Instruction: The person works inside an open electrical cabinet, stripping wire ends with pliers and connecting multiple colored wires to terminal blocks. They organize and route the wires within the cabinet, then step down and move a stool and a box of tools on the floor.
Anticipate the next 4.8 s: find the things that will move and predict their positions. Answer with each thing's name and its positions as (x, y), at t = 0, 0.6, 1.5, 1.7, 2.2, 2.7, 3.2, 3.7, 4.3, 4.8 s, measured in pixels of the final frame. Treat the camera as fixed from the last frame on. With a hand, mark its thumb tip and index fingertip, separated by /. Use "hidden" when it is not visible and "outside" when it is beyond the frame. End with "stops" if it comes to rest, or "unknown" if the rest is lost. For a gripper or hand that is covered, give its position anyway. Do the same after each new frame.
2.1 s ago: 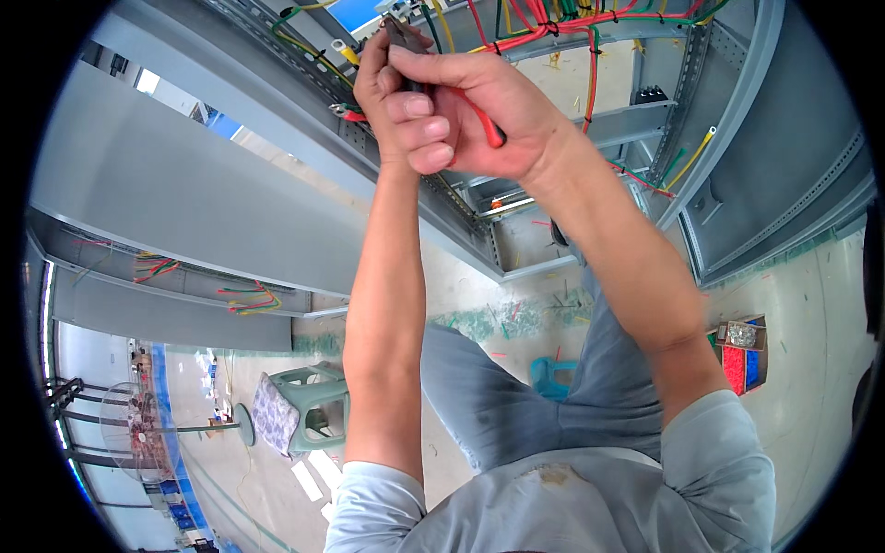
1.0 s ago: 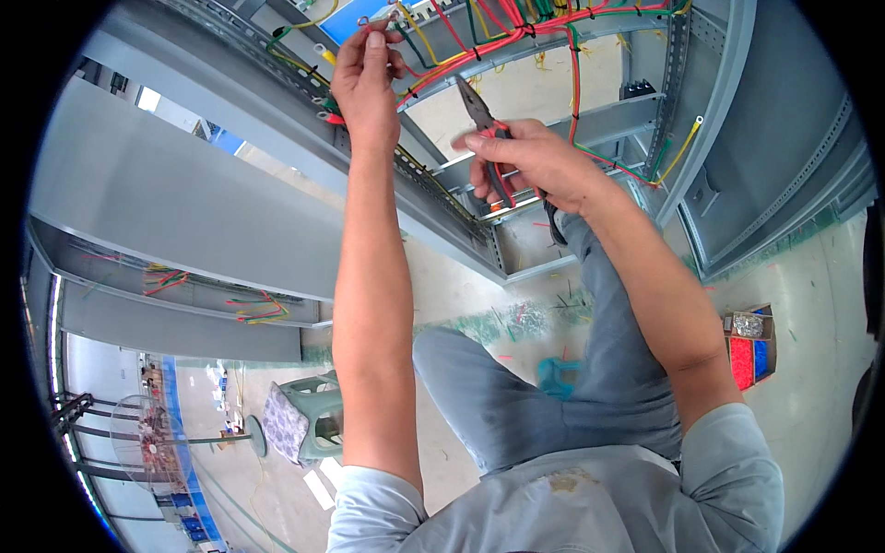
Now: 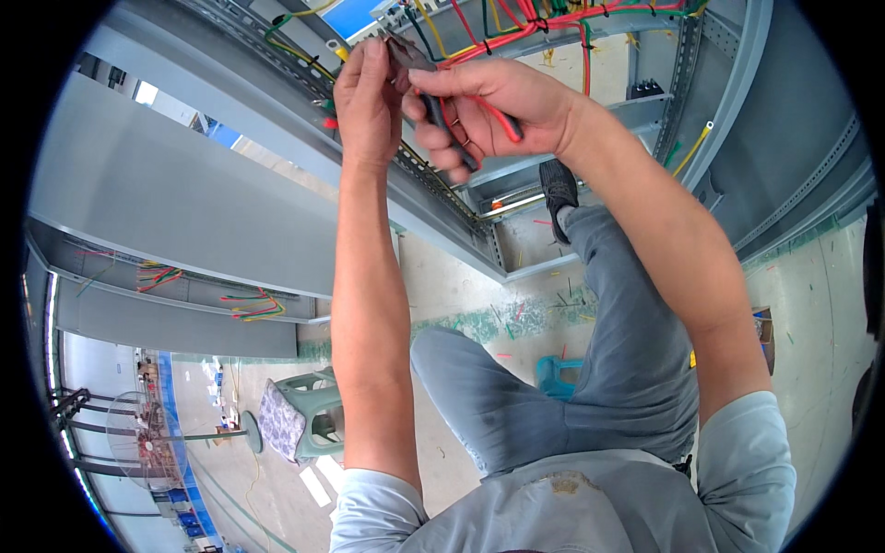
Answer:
red and black needle-nose pliers: (437, 86) (444, 76) (463, 91) (452, 75) (428, 40) (431, 43) (425, 67) (456, 64) (421, 62) (483, 105)
thin red wire with looped end: (386, 41) (391, 46) (376, 26) (377, 20) (378, 26) (387, 30) (383, 34) (375, 27) (373, 34) (395, 24)
left hand: (365, 45)/(398, 46) (368, 50)/(402, 43) (361, 28)/(385, 13) (369, 23)/(382, 11) (377, 31)/(392, 16) (400, 36)/(400, 11) (416, 45)/(399, 11) (385, 27)/(392, 11) (379, 31)/(389, 17) (419, 20)/(415, 12)
right hand: (415, 69)/(417, 119) (415, 91)/(446, 122) (441, 105)/(451, 124) (431, 98)/(452, 114) (426, 62)/(463, 65) (424, 78)/(455, 90) (401, 105)/(424, 119) (439, 90)/(471, 98) (400, 76)/(403, 116) (468, 122)/(465, 143)

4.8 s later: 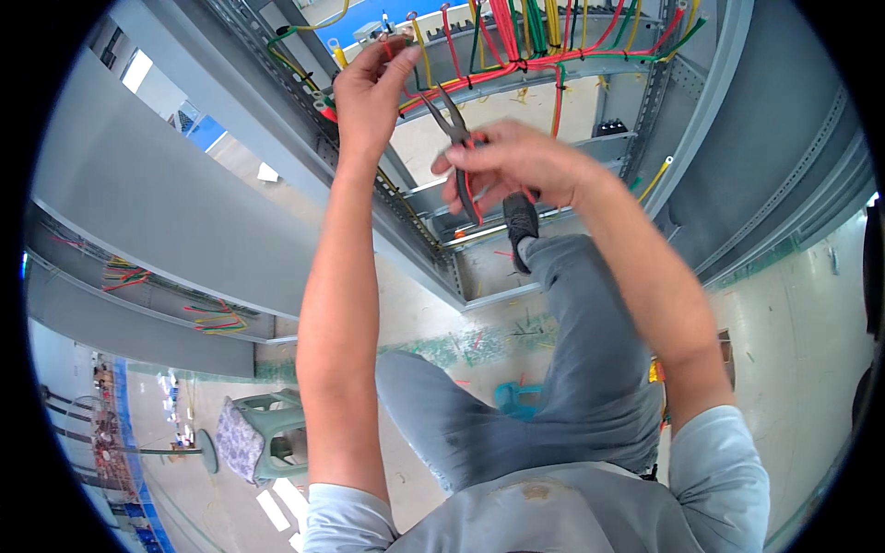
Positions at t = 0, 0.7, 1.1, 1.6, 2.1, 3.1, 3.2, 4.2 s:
red and black needle-nose pliers: (462, 138) (490, 226) (489, 225) (489, 226) (488, 227) (496, 219) (498, 217) (451, 142)
thin red wire with looped end: (390, 53) (392, 70) stops
thick red wire with lug: (329, 115) (329, 115) (329, 115) (329, 115) (329, 115) (329, 115) (329, 115) (320, 73)
thin green wire with looped end: (415, 75) (402, 60) (402, 62) (404, 64) stops
left hand: (412, 51)/(409, 43) (383, 24)/(392, 27) (385, 28)/(393, 33) (388, 32)/(393, 35) (395, 40)/(395, 26) (423, 89)/(396, 65) (430, 108)/(400, 82) (334, 89)/(355, 96)
right hand: (448, 153)/(442, 172) (477, 236)/(474, 245) (478, 238)/(473, 246) (478, 238)/(473, 245) (476, 239)/(472, 247) (483, 228)/(481, 237) (485, 227)/(483, 236) (426, 168)/(451, 179)

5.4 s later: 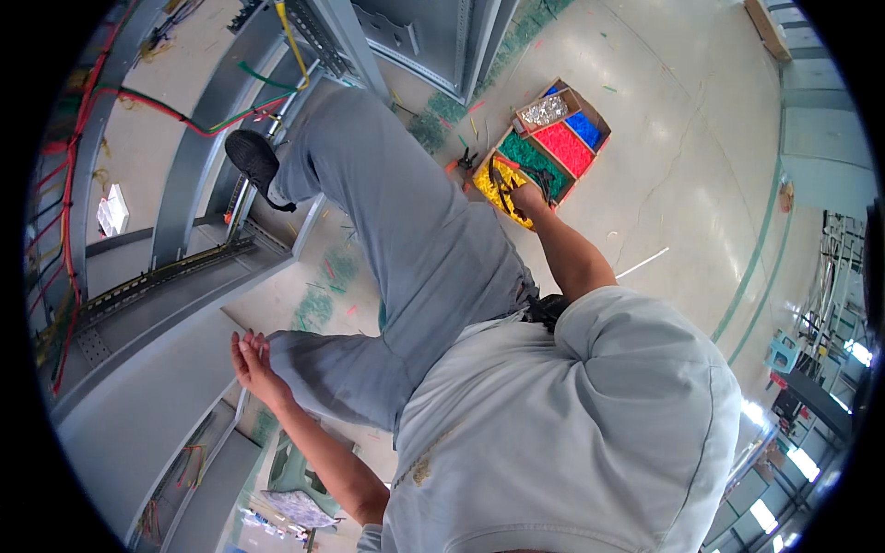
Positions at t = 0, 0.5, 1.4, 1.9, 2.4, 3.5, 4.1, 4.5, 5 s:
left hand: (240, 346)/(234, 334) (106, 331)/(100, 324) (51, 293)/(51, 280) (52, 311)/(56, 290) (52, 317)/(54, 294) (45, 304)/(43, 298) (48, 287)/(48, 275) (52, 284)/(55, 277) (50, 291)/(57, 284)
right hand: (506, 194)/(508, 201) (477, 116)/(477, 125) unknown

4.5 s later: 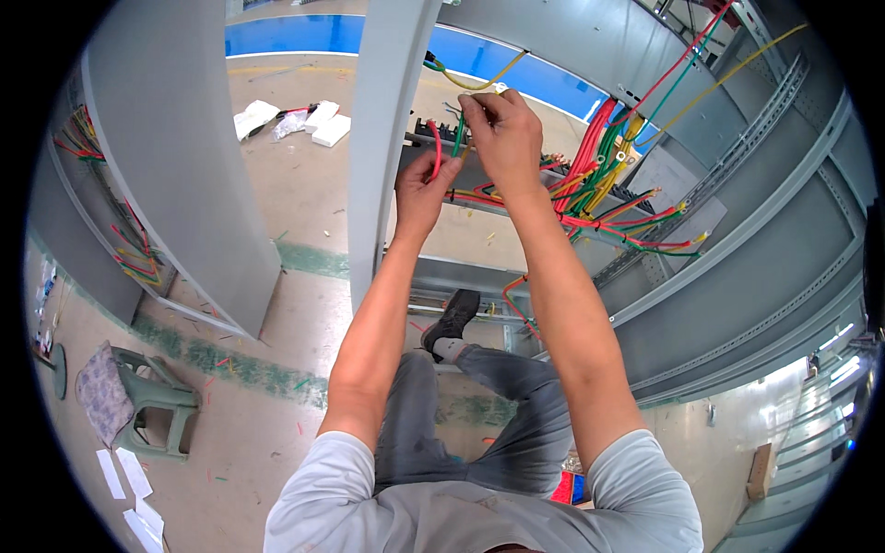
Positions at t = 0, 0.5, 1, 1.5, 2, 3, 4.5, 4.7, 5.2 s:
thick green wire with lug: (459, 134) (462, 151) (460, 161) stops
thick yellow wire with lug: (417, 170) (417, 170) (479, 176) (476, 142) (470, 151) hidden (473, 162) stops
left hand: (457, 163)/(456, 165) (465, 168)/(459, 173) (472, 180)/(472, 176) (471, 172)/(469, 174) (474, 168)/(472, 168) (509, 172)/(502, 151) (493, 139)/(489, 115) (490, 143)/(481, 131) (528, 162)/(516, 144)
right hand: (467, 104)/(472, 101) (451, 122)/(465, 139) (483, 149)/(470, 122) (488, 105)/(495, 100) (464, 123)/(469, 144) (486, 188)/(479, 175) (470, 176)/(468, 160) (468, 177)/(468, 160) (473, 184)/(474, 168)

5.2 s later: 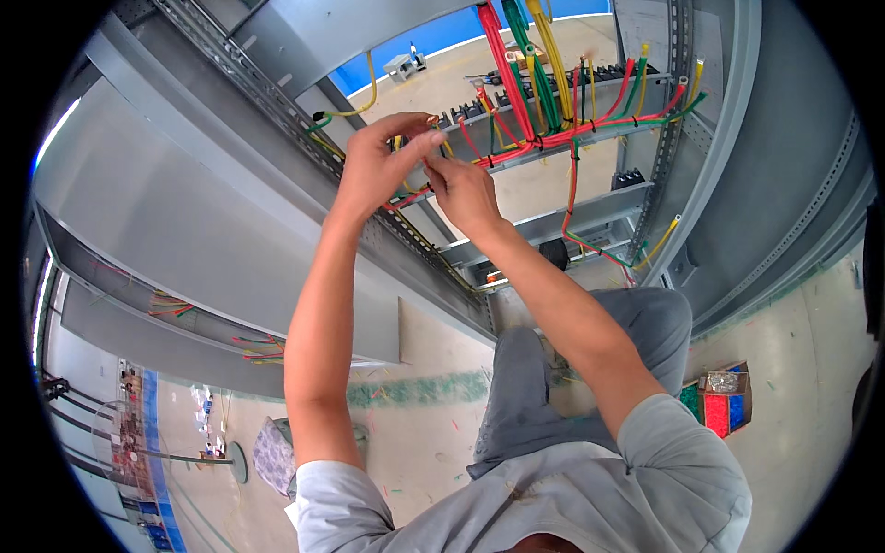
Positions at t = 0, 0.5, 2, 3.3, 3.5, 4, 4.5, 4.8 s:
thin red wire with looped end: (422, 155) (421, 155) (404, 183) stops
thin green wire with looped end: (434, 136) (434, 136) (458, 149) (445, 153) (445, 156) (438, 146) (461, 149) (460, 156)
left hand: (433, 134)/(425, 123) (411, 112)/(418, 112) (450, 173)/(451, 170) (459, 163)/(451, 155) (461, 166)/(457, 155) (465, 167)/(464, 159) (476, 170)/(474, 162) (477, 172)/(477, 168)
right hand: (433, 172)/(425, 159) (429, 168)/(425, 159) (460, 146)/(463, 159) (451, 141)/(457, 135) (444, 144)/(448, 134) (422, 116)/(426, 116) (442, 131)/(456, 124) (443, 141)/(457, 131)

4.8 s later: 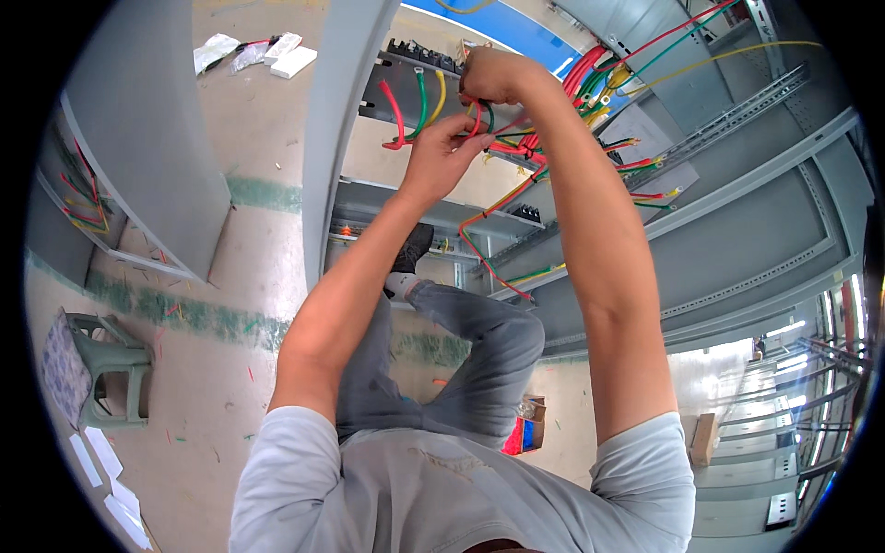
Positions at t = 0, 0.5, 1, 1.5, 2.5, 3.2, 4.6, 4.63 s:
thin green wire with looped end: (489, 116) (489, 101) (489, 101) (489, 101) (499, 110) (492, 98) stops
thin yellow wire with looped end: hidden (499, 91) (502, 90) (497, 100) (507, 111) (499, 96) stops
thin red wire with looped end: hidden (519, 114) hidden hidden hidden hidden (511, 100) (512, 91)
left hand: (488, 138)/(484, 134) (490, 119)/(484, 104) (493, 121)/(485, 118) (494, 129)/(491, 119) (493, 135)/(491, 125) (478, 147)/(467, 125) (503, 117)/(505, 115) (503, 116)/(505, 113)
right hand: (465, 89)/(480, 91) (515, 69)/(514, 69) (500, 53)/(510, 69) (471, 70)/(491, 86) (488, 91)/(493, 105) (558, 143)/(550, 139) (520, 76)/(518, 72) (521, 78)/(521, 69)

